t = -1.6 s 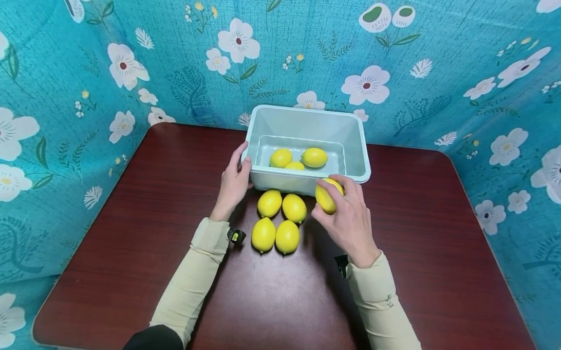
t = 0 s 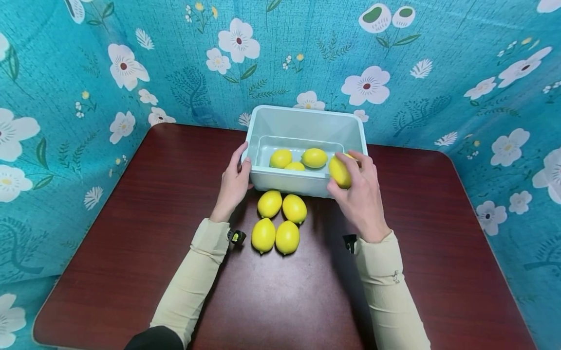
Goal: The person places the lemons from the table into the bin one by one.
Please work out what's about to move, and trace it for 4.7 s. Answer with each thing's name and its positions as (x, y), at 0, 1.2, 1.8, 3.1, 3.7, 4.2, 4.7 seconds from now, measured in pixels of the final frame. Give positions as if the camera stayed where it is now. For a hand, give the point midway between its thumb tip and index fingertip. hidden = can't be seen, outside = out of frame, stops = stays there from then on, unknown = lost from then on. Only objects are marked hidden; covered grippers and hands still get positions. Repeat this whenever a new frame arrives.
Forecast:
yellow lemon: (343, 170) (343, 158) (339, 155) (334, 157) hidden hidden hidden
right hand: (340, 167) (339, 156) (336, 154) (334, 156) (336, 158) (337, 160) (334, 164)

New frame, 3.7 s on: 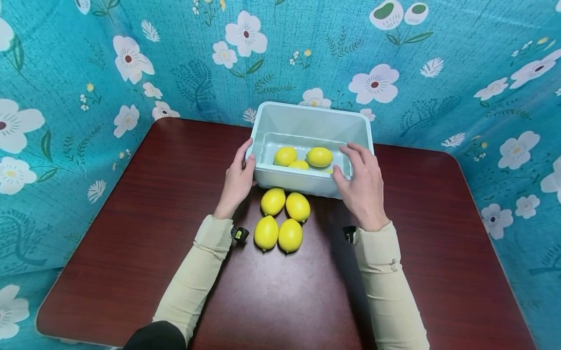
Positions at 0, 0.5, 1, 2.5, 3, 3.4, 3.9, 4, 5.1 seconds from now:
yellow lemon: (290, 235) (290, 235) (290, 235) (290, 235) (290, 235) (290, 235) (290, 236) (290, 236) (307, 235)
right hand: (342, 157) (343, 159) (340, 163) (316, 195) (300, 215) (287, 232) (285, 238) (285, 238) (304, 237)

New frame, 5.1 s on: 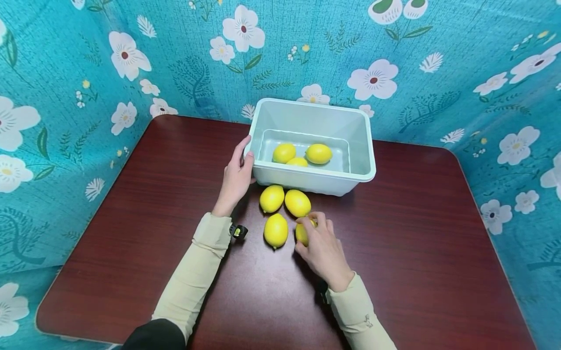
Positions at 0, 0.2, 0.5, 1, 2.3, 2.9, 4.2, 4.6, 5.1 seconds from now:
yellow lemon: (306, 231) (313, 230) (323, 229) (330, 224) (327, 225) (328, 225) (330, 219) stops
right hand: (303, 234) (310, 233) (319, 230) (327, 226) (323, 226) (323, 226) (325, 221) stops

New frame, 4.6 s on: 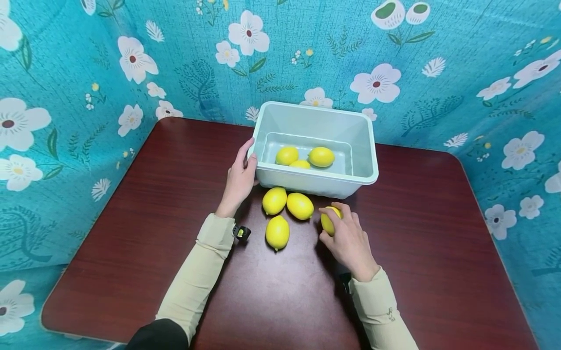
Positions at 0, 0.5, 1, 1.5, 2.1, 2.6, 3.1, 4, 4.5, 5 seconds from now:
yellow lemon: (331, 220) (332, 219) (332, 217) (332, 216) (333, 211) (336, 208) (340, 203) (352, 192) (356, 183) (357, 178)
right hand: (327, 221) (327, 220) (328, 218) (328, 217) (328, 211) (330, 209) (333, 204) (345, 191) (351, 181) (352, 176)

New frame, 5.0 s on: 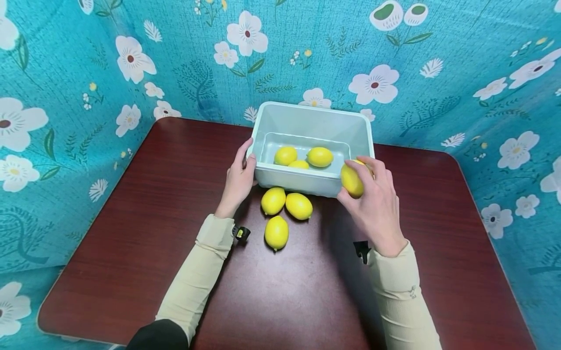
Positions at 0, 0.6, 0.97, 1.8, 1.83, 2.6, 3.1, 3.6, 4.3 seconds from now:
yellow lemon: (355, 178) (360, 166) (364, 162) (359, 162) (359, 162) (357, 162) (334, 163) stops
right hand: (350, 176) (356, 163) (362, 160) (359, 160) (359, 160) (358, 162) (359, 162) (356, 166) (354, 168)

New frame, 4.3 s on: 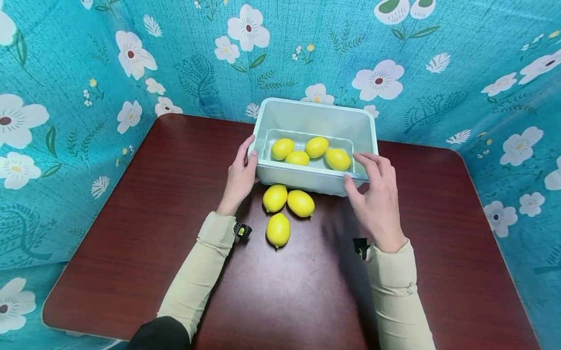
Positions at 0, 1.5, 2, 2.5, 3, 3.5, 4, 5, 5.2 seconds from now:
right hand: (356, 167) (307, 201) (300, 202) (298, 202) (296, 202) (296, 203) (297, 204) (305, 205) (307, 207)

